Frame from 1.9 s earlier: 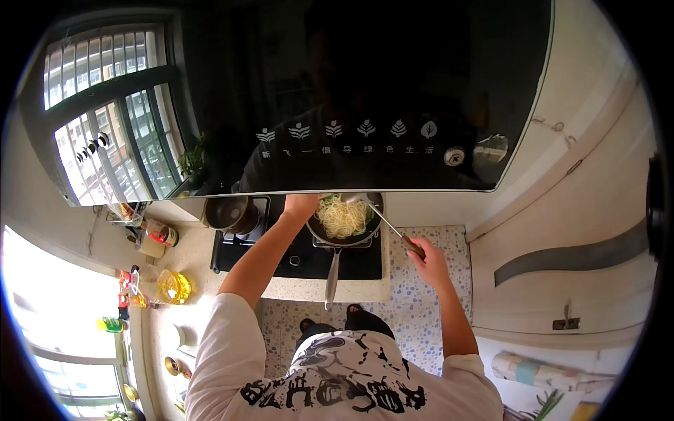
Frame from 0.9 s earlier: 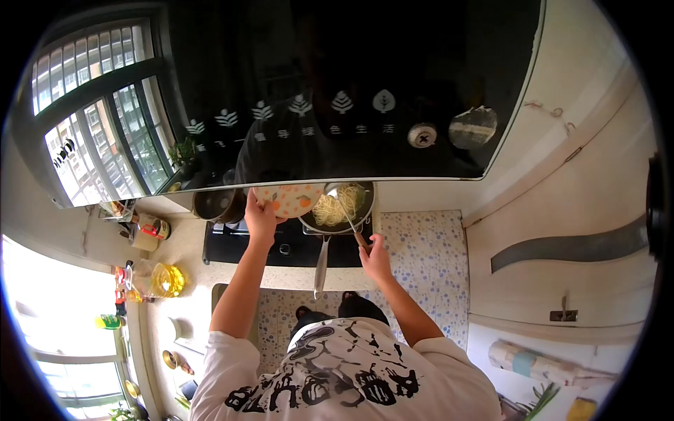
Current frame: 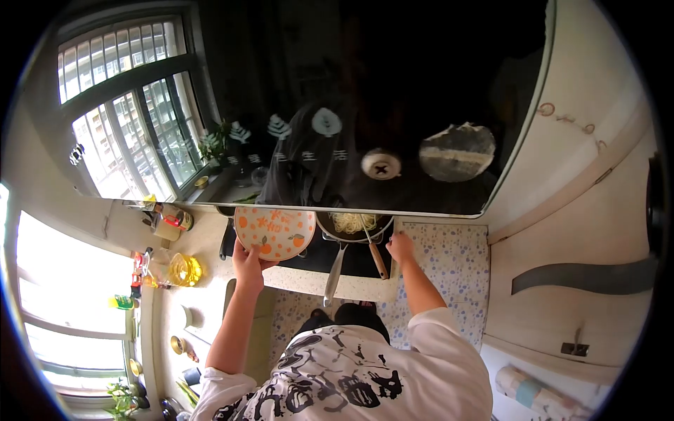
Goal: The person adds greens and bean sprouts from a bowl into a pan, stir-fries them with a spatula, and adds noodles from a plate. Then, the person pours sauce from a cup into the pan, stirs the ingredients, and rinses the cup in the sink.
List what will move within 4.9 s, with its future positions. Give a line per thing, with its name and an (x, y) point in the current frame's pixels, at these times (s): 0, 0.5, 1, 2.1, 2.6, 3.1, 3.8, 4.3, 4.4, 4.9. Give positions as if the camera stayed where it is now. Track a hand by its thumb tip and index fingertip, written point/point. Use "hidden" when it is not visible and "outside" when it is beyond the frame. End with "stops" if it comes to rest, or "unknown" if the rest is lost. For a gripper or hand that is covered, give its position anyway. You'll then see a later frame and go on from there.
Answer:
white plate with orange fruit pattern: (275, 229) (260, 238) (200, 320) (165, 353) stops
gold metal cup: (177, 344) (177, 344) (177, 344) (177, 344) (177, 344) (177, 344) (160, 326) (221, 279) (239, 268) (312, 194)
long-handled gold spoon: hidden hidden (156, 351) (142, 348) (143, 348) (145, 347) (114, 326) (130, 305) (153, 299) (304, 246)
left hand: (259, 243)/(255, 231) (249, 265)/(243, 255) (206, 343)/(202, 339) (171, 364)/(171, 364) (173, 362)/(175, 361) (178, 353)/(177, 349) (160, 334)/(159, 325) (211, 290)/(213, 276) (227, 277)/(231, 264) (297, 195)/(299, 186)
right hand: (390, 241)/(393, 238) (381, 204)/(382, 201) (255, 285)/(258, 283) (180, 344)/(185, 345) (182, 345)/(186, 347) (180, 344)/(183, 342) (158, 322)/(161, 320) (217, 299)/(217, 296) (254, 282)/(253, 279) (394, 243)/(382, 243)

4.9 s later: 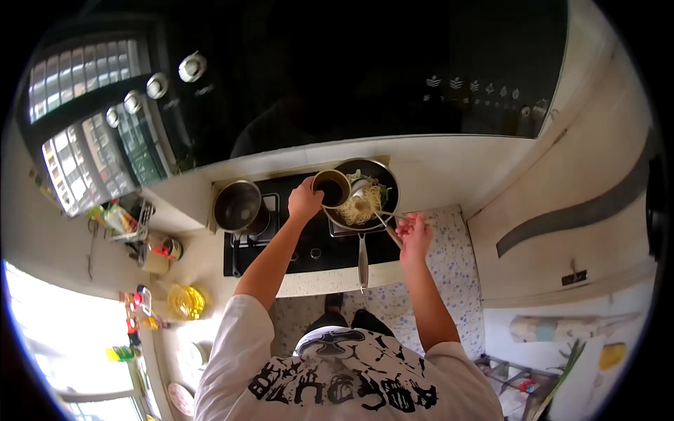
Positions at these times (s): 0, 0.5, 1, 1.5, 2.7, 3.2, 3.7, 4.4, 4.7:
gold metal cup: (331, 188) hidden hidden hidden (383, 171) (363, 164) (356, 183) (362, 182) (339, 177)
long-handled gold spoon: (385, 213) (394, 214) (394, 214) (394, 217) (418, 234) (414, 244) (424, 262) (429, 262) (421, 240)
left hand: (318, 191)/(317, 182) (332, 164)/(332, 155) (325, 170)/(327, 161) (321, 167)/(324, 155) (373, 167)/(386, 153) (354, 162)/(356, 146) (345, 183)/(361, 170) (348, 183)/(364, 169) (332, 184)/(325, 174)
right hand: (422, 213)/(411, 217) (419, 223)/(408, 226) (411, 223)/(401, 226) (409, 228)/(399, 230) (421, 248)/(410, 248) (422, 254)/(412, 253) (426, 264)/(414, 264) (429, 259)/(417, 259) (424, 240)/(412, 240)

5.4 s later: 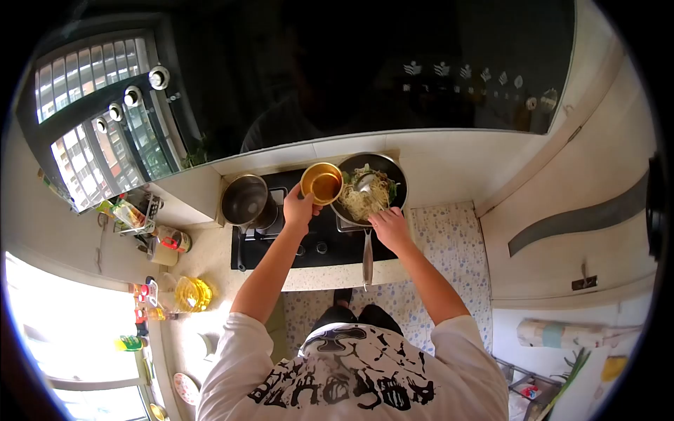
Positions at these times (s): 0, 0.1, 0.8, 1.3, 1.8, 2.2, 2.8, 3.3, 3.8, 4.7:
gold metal cup: (321, 183) (319, 185) (246, 288) (230, 406) outside outside outside outside outside outside
long-handled gold spoon: (373, 210) (371, 211) (321, 233) (225, 348) (212, 411) outside outside hidden hidden hidden
left hand: (311, 194)/(308, 182) (309, 198)/(305, 185) (245, 302)/(239, 293) (238, 416)/(231, 411) outside outside outside outside outside outside
right hand: (371, 220)/(373, 219) (369, 222)/(371, 221) (355, 230)/(344, 232) (235, 333)/(233, 337) (208, 399)/(212, 403) outside outside outside outside outside

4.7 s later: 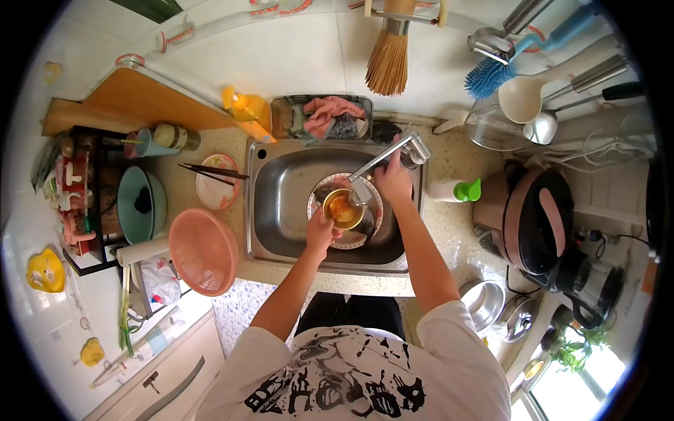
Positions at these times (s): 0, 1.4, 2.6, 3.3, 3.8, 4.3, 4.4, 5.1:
gold metal cup: (343, 208) outside outside hidden hidden hidden hidden outside
left hand: (333, 219)/(328, 204) outside outside outside outside outside outside outside
right hand: (382, 168)/(400, 137) outside outside outside outside outside outside outside

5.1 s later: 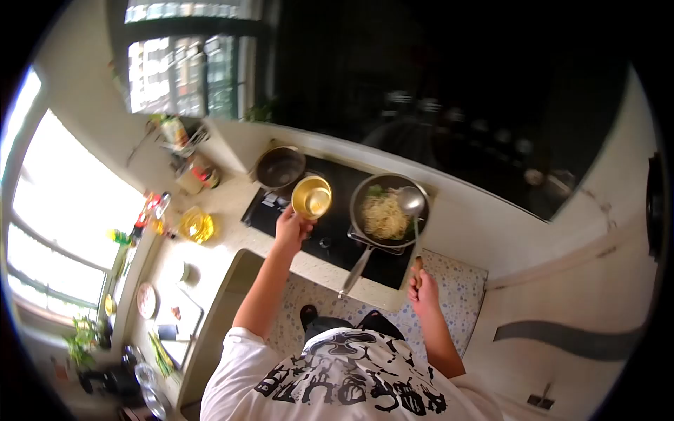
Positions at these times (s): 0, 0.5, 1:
metal ladle with wooden handle: (416, 234) (358, 234) (307, 230)
gold metal cup: (312, 197) (217, 259) (209, 253)
left hand: (303, 211)/(306, 203) (216, 269)/(214, 264) (207, 260)/(206, 258)
right hand: (422, 269)/(413, 268) (394, 256)/(383, 257) (365, 269)/(356, 268)

